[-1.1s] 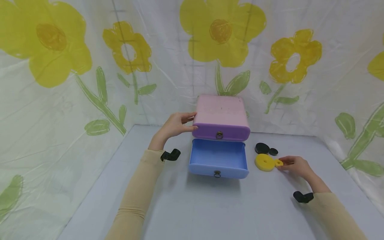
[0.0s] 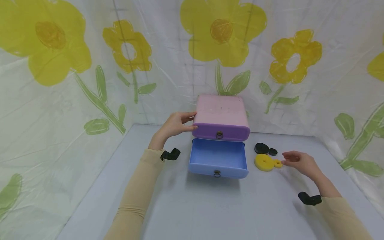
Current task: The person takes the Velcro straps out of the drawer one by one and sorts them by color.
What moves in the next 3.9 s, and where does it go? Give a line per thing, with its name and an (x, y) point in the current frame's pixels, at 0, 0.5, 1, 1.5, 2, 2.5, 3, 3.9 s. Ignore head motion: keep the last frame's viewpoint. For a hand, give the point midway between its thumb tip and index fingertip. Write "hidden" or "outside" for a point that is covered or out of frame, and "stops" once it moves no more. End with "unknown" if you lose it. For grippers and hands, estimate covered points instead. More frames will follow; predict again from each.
right hand: (279, 159) (274, 154) (264, 154) (250, 159) (236, 168) (226, 178) (218, 183) (216, 179)

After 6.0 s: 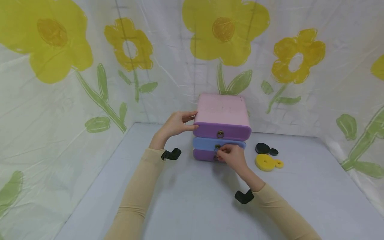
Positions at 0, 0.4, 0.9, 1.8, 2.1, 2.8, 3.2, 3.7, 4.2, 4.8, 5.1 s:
purple plastic drawer: (211, 156) (211, 156) (211, 156) (211, 156) (216, 156) (216, 155) (216, 157) (217, 159) (216, 162) (216, 165) (216, 166)
right hand: (216, 152) (215, 151) (217, 151) (216, 162) (214, 162) (215, 162) (216, 165) (216, 169) (216, 175) (215, 179) (215, 182)

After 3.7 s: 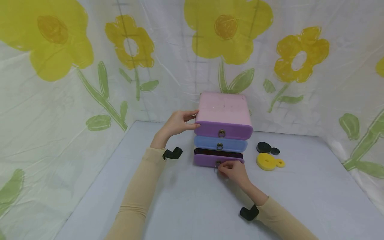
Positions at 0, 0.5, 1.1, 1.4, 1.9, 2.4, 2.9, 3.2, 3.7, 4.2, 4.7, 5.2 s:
purple plastic drawer: (218, 159) (218, 162) (218, 164) (218, 165) stops
right hand: (217, 168) (217, 174) (216, 179) (216, 181) (216, 185) (216, 186) (217, 187) (220, 186) (228, 175) (229, 165) (224, 166) (222, 166)

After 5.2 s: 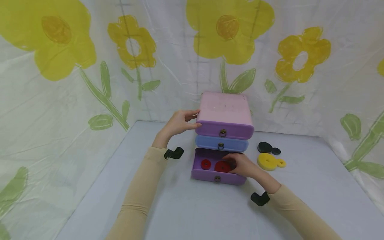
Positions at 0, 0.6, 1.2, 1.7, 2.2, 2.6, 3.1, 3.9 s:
large red Velcro roll: (223, 167) (223, 167) (223, 166) (225, 165) (230, 162) (235, 161) (243, 161) (256, 166)
right hand: (223, 166) (221, 167) (220, 166) (222, 165) (228, 163) (233, 162) (241, 162) (254, 166)

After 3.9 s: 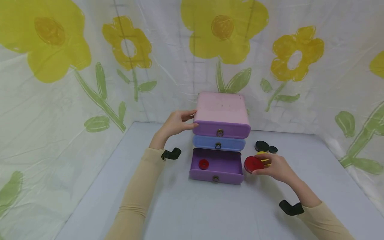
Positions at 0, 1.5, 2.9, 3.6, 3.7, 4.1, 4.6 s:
large red Velcro roll: (253, 165) (268, 175) stops
right hand: (252, 164) (266, 175) (268, 176) (265, 163) (264, 162) (253, 160) (241, 157)

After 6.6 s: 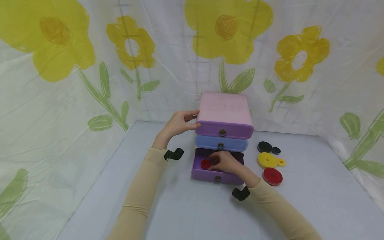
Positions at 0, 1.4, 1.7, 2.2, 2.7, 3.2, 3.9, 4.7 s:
small red Velcro roll: (206, 164) (206, 164) (206, 163) (210, 163) (216, 162) (225, 161) (238, 160) (258, 160)
right hand: (207, 164) (203, 165) (203, 165) (205, 165) (213, 163) (221, 162) (236, 160) (256, 160)

